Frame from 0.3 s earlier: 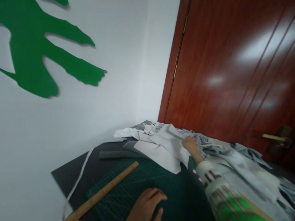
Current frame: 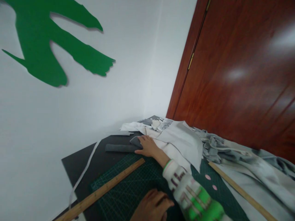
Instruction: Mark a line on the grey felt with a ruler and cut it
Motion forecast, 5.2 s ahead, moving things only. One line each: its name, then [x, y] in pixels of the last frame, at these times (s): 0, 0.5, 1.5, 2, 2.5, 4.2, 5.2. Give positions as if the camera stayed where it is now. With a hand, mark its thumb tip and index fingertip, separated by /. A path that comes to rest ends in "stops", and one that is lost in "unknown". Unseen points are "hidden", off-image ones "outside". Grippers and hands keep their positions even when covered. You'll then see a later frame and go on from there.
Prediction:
grey felt piece with white back: [136, 141] [158, 136] hidden hidden hidden outside [292, 211]
right hand: [136, 150]/[137, 140] [152, 120]/[156, 125] unknown

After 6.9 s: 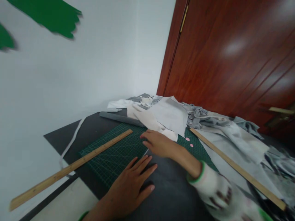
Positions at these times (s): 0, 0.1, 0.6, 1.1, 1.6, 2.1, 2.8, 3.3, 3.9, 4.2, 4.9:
wooden ruler: [78, 164] [78, 164] [86, 145] [186, 137] [203, 168] [192, 163] [185, 157] stops
left hand: [151, 187]/[157, 167] [151, 189]/[157, 169] [151, 185]/[155, 172] [149, 182]/[155, 163] [191, 189]/[195, 163] [186, 182]/[188, 160] [180, 179]/[181, 156] [178, 173]/[181, 154] stops
right hand: [143, 143]/[139, 139] [127, 143]/[124, 134] [120, 148]/[120, 144] [208, 153]/[219, 173] [216, 189]/[224, 191] [211, 178]/[212, 180] [206, 170]/[203, 167] [210, 172]/[208, 172] [214, 173]/[212, 175] [215, 169]/[213, 174] [215, 168]/[212, 171]

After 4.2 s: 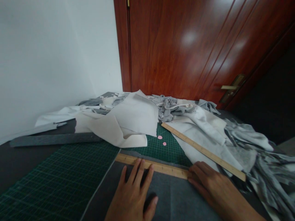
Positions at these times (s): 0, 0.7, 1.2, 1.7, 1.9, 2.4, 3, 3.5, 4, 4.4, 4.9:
pink chalk disc: [160, 138] [160, 138] [160, 138] [160, 138] [160, 138] [160, 138] [158, 137] [155, 135] [124, 148] [124, 152] [130, 154]
left hand: [152, 194]/[153, 167] [151, 193]/[153, 167] [153, 193]/[154, 167] [152, 195]/[153, 168] [152, 196]/[153, 168] [150, 199]/[150, 167] [151, 196]/[150, 166] [156, 194]/[149, 166] stops
right hand: [190, 176]/[189, 177] [190, 175]/[189, 174] [190, 177]/[188, 173] [191, 178]/[189, 177] [191, 178]/[190, 178] [193, 169]/[186, 172] [157, 138]/[158, 138] [152, 137]/[154, 138] [124, 150]/[125, 153] [124, 152]/[125, 157] [128, 155]/[130, 157]

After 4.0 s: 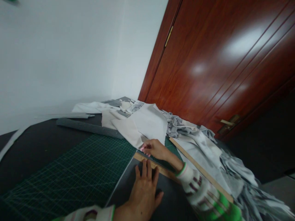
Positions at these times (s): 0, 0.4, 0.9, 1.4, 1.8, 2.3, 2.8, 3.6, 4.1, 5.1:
wooden ruler: [161, 170] [161, 170] [161, 170] [161, 170] [161, 170] [161, 170] [161, 170] [161, 170] [161, 170] [170, 192]
pink chalk disc: [142, 149] [140, 152] [145, 155] [159, 163] [169, 167] [178, 172] hidden hidden hidden [172, 146]
left hand: [165, 192]/[157, 167] [165, 194]/[158, 168] [163, 194]/[158, 168] [161, 192]/[158, 167] [161, 190]/[157, 167] [154, 187]/[157, 167] [154, 185]/[157, 165] [155, 184]/[157, 165] [154, 182]/[157, 165] [161, 198]/[171, 192]
right hand: [142, 150]/[142, 153] [140, 152]/[140, 156] [144, 155]/[144, 157] [159, 163]/[159, 166] [169, 166]/[168, 170] [179, 171]/[178, 174] [192, 177]/[189, 180] [210, 187]/[206, 188] [223, 184]/[221, 190] [171, 148]/[174, 149]

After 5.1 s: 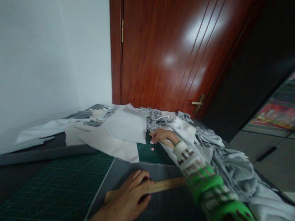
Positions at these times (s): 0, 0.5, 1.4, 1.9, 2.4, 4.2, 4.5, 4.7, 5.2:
white felt piece: [127, 123] [127, 123] [125, 118] [129, 120] stops
grey felt piece with white back: [157, 200] [157, 200] [157, 200] [157, 200] [157, 200] [124, 171] [126, 192] [144, 211] [149, 200]
wooden ruler: [156, 187] [156, 190] [153, 192] [153, 183] [154, 174] [195, 171] stops
cream fabric piece: [104, 140] [105, 143] [100, 137] stops
left hand: [145, 197]/[154, 188] [145, 201]/[156, 181] [151, 202]/[153, 181] [143, 188]/[147, 185] [130, 177]/[130, 156] unknown
right hand: [151, 144]/[154, 144] [134, 161]/[129, 142] [127, 136]/[125, 136] [174, 193]/[166, 177] [182, 187]/[181, 190] unknown

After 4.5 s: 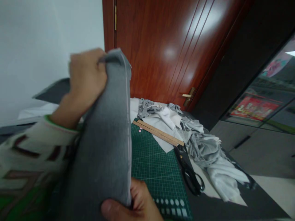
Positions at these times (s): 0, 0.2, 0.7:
grey felt piece with white back: [106, 144] [124, 168] [131, 165]
left hand: [106, 66]/[107, 66] [138, 123]/[137, 121] [142, 132]/[146, 121]

